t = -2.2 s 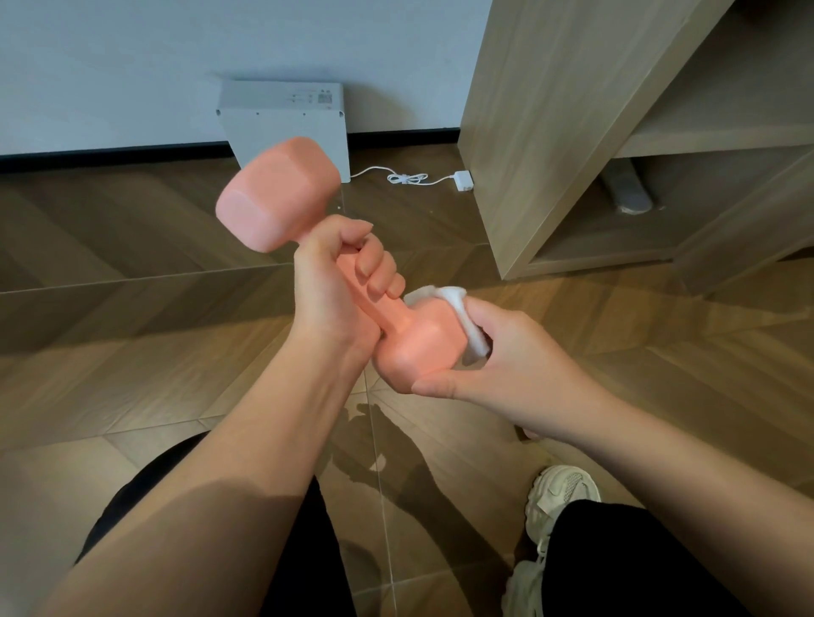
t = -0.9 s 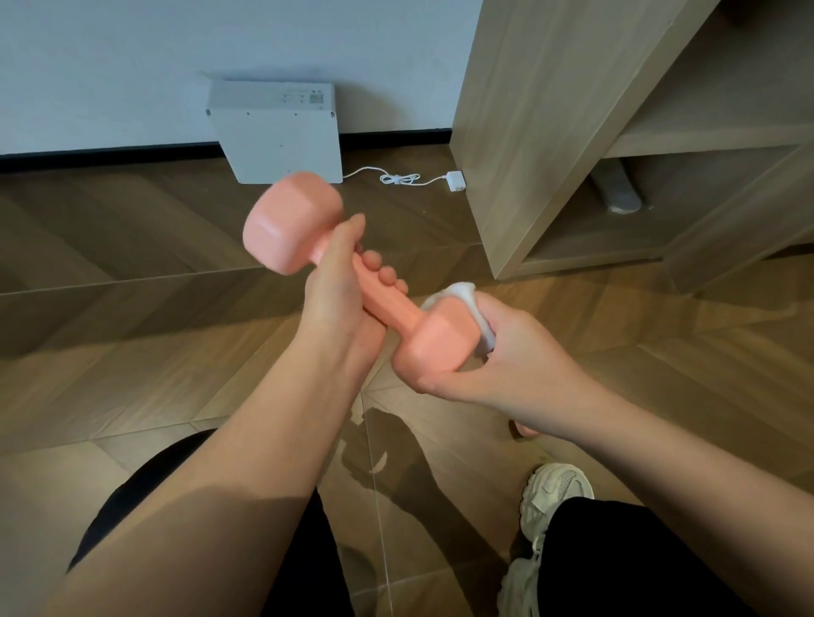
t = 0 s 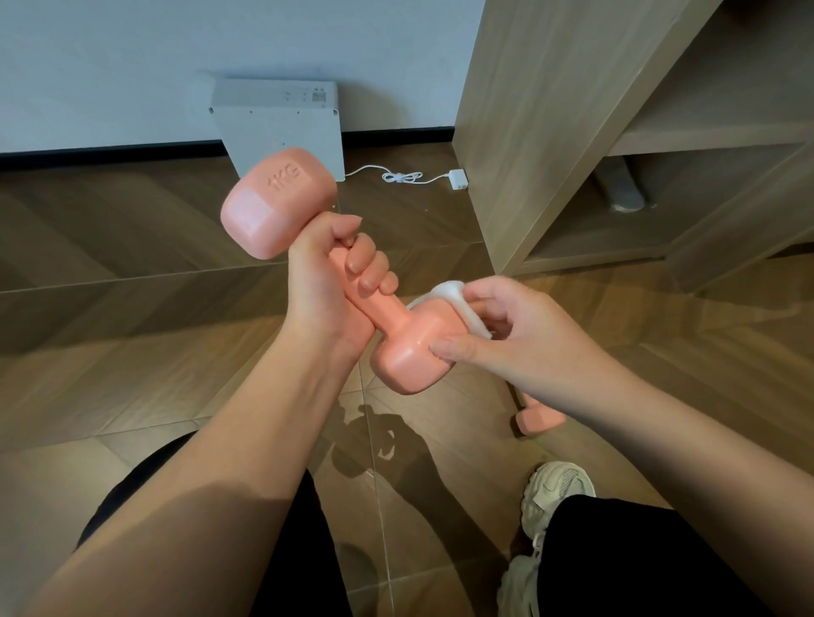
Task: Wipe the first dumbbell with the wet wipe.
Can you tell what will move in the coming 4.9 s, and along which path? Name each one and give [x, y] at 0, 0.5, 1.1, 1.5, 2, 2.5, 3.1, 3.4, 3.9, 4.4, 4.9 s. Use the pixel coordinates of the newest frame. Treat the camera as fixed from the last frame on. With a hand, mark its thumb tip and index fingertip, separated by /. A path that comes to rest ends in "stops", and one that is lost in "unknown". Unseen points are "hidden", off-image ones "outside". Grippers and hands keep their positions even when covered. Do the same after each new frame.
pink 1 kg dumbbell: [352, 279] [355, 280] [365, 287] [360, 284] [352, 277] [350, 274] [360, 300] [359, 284] [351, 274] [369, 270] [371, 268]
white wet wipe: [458, 303] [438, 306] [440, 292] [434, 297] [438, 296] [456, 315] [439, 290] [451, 305] [462, 309] [464, 303] [454, 295]
left hand: [361, 227]/[338, 252] [368, 225]/[345, 264] [370, 221]/[362, 242] [370, 238]/[352, 260] [361, 227]/[337, 258] [368, 234]/[335, 252] [356, 233]/[356, 261] [362, 219]/[352, 255] [361, 212]/[346, 248] [375, 207]/[351, 243] [376, 199]/[373, 224]
right hand: [428, 341]/[435, 302] [430, 363]/[415, 328] [400, 381]/[425, 307] [393, 403]/[419, 315] [406, 386]/[406, 304] [421, 386]/[419, 321] [399, 395]/[418, 311] [408, 379]/[415, 329] [408, 374]/[427, 309] [429, 386]/[424, 330] [408, 378]/[417, 326]

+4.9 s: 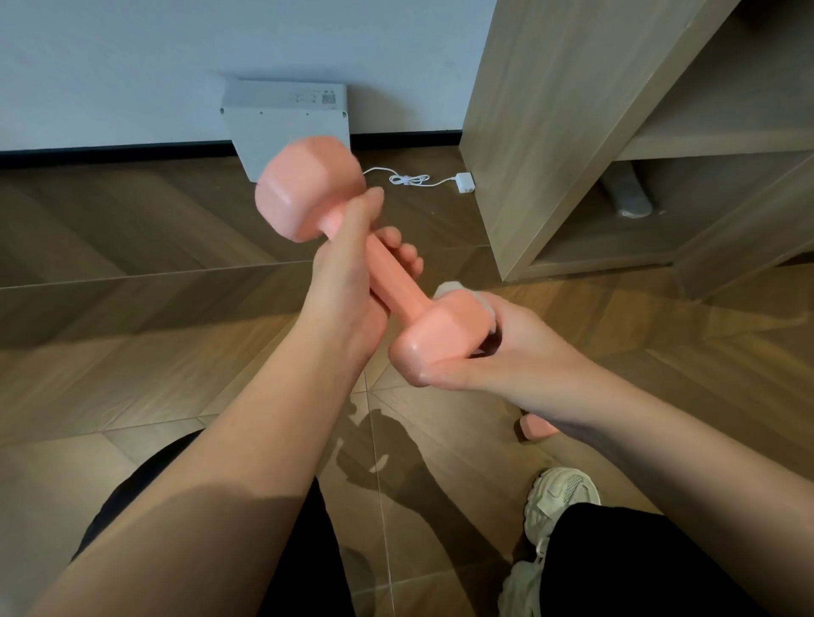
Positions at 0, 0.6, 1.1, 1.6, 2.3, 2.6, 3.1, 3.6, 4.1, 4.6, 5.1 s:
pink 1 kg dumbbell: [380, 267] [365, 280] [360, 270] [366, 270] [374, 282] [379, 281] [375, 283] [382, 304] [387, 308] [381, 294] [376, 292]
white wet wipe: [463, 295] [445, 305] [466, 308] [455, 320] [450, 315] [454, 322] [449, 337] [448, 363] [431, 346] [461, 344] [447, 357]
left hand: [386, 199]/[383, 223] [378, 226]/[360, 247] [373, 214]/[352, 242] [386, 217]/[359, 250] [393, 225]/[371, 247] [398, 222]/[367, 247] [402, 231]/[369, 251] [412, 254]/[385, 276] [410, 254]/[399, 265] [400, 225]/[381, 256] [394, 231]/[388, 249]
right hand: [417, 377]/[426, 326] [457, 337]/[410, 322] [440, 337]/[431, 329] [431, 363]/[414, 349] [402, 399]/[416, 351] [434, 423]/[397, 348] [418, 430]/[398, 342] [416, 428]/[417, 380] [418, 423]/[424, 374] [425, 415]/[423, 344] [422, 406]/[434, 354]

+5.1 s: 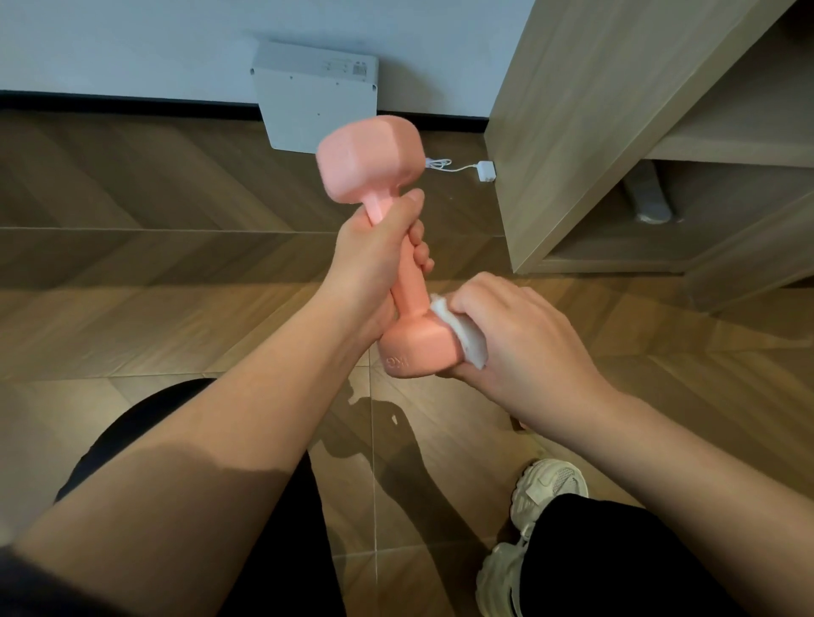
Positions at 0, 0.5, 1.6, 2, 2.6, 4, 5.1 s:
pink 1 kg dumbbell: [399, 257] [421, 262] [394, 263] [400, 267] [395, 265] [387, 266] [405, 268]
white wet wipe: [462, 328] [472, 317] [431, 305] [431, 304] [453, 307] stops
left hand: [423, 198]/[416, 214] [435, 222]/[443, 216] [423, 202]/[411, 217] [421, 205]/[418, 226] [416, 185]/[400, 218] [415, 195]/[398, 223] [423, 200]/[424, 228]
right hand: [432, 374]/[450, 324] [432, 380]/[447, 338] [422, 379]/[428, 319] [416, 386]/[425, 315] [428, 390]/[435, 310] [410, 382]/[442, 336] [435, 394]/[468, 359]

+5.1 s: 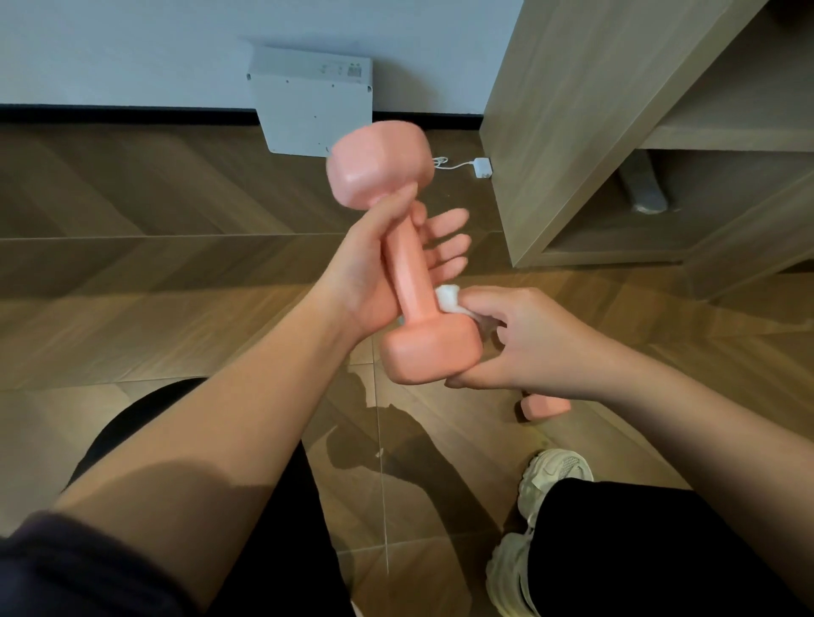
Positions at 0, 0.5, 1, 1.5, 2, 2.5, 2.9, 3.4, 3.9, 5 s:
pink 1 kg dumbbell: [407, 261] [400, 275] [396, 273] [400, 267] [398, 259] [415, 265] [424, 270] [415, 264] [407, 321] [401, 323]
white wet wipe: [453, 302] [433, 312] [433, 307] [448, 308] [442, 311] [455, 310] [456, 311] [447, 314] [514, 230] [489, 233]
left hand: [423, 194]/[424, 221] [426, 216]/[410, 237] [423, 224]/[414, 232] [429, 204]/[413, 227] [423, 207]/[414, 227] [424, 215]/[433, 218] [428, 220]/[440, 222] [427, 206]/[429, 220] [450, 296]/[439, 303] [449, 299]/[435, 310]
right hand: [440, 381]/[471, 347] [432, 383]/[434, 339] [424, 371]/[429, 319] [419, 388]/[440, 331] [421, 367]/[448, 322] [432, 371]/[459, 323] [435, 377]/[450, 327] [452, 355]/[442, 318] [532, 251]/[508, 238] [509, 259]/[470, 253]

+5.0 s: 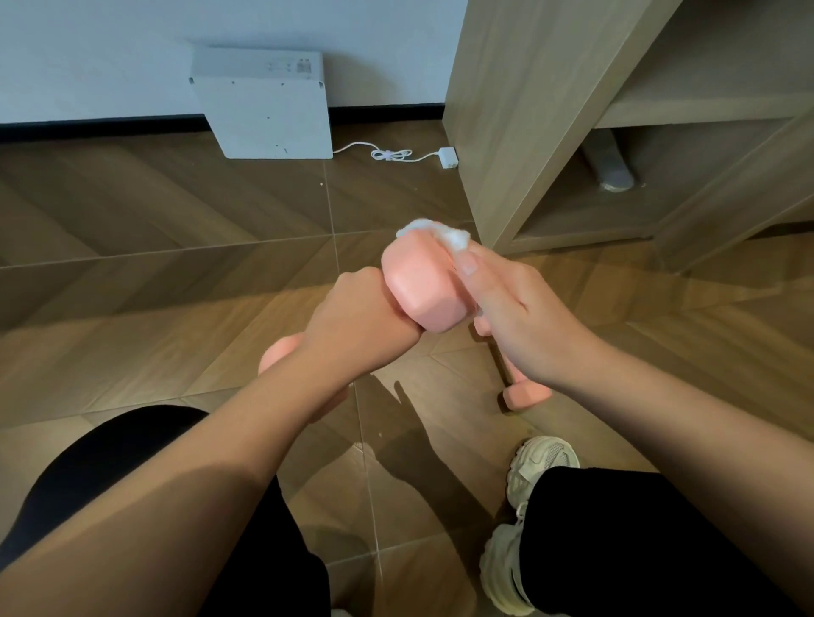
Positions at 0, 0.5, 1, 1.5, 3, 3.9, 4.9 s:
pink 1 kg dumbbell: [361, 331] [363, 327] [351, 323] [349, 331] [350, 325] [327, 272] [296, 259]
white wet wipe: [436, 233] [420, 239] [437, 271] [421, 253] [463, 290] [438, 251] [391, 288]
left hand: [409, 301]/[396, 314] [419, 297]/[402, 315] [395, 287]/[384, 299] [397, 316]/[391, 329] [391, 320]/[396, 316] [334, 228]/[328, 247] [305, 213]/[288, 237]
right hand: [457, 259]/[420, 254] [442, 273]/[412, 229] [465, 273]/[425, 254] [445, 256]/[411, 239] [408, 348]/[412, 278] [373, 326]/[389, 228] [410, 309]/[381, 266]

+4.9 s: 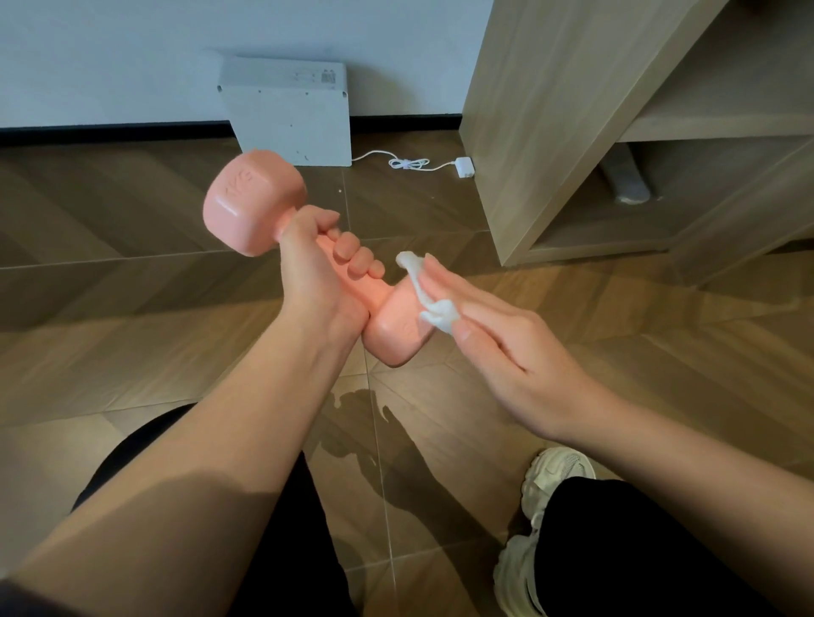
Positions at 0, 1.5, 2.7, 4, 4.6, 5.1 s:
pink 1 kg dumbbell: [333, 265] [344, 271] [350, 265] [347, 272] [348, 268] [351, 258]
white wet wipe: [427, 295] [441, 278] [457, 257] [437, 276] [448, 277] [443, 263]
left hand: [342, 221]/[327, 244] [353, 224]/[340, 247] [349, 216]/[343, 246] [359, 228]/[350, 247] [358, 219]/[345, 247] [355, 204]/[361, 228]
right hand: [447, 316]/[418, 273] [405, 370]/[429, 252] [399, 372]/[436, 243] [409, 364]/[421, 251] [423, 350]/[445, 243] [408, 341]/[426, 234]

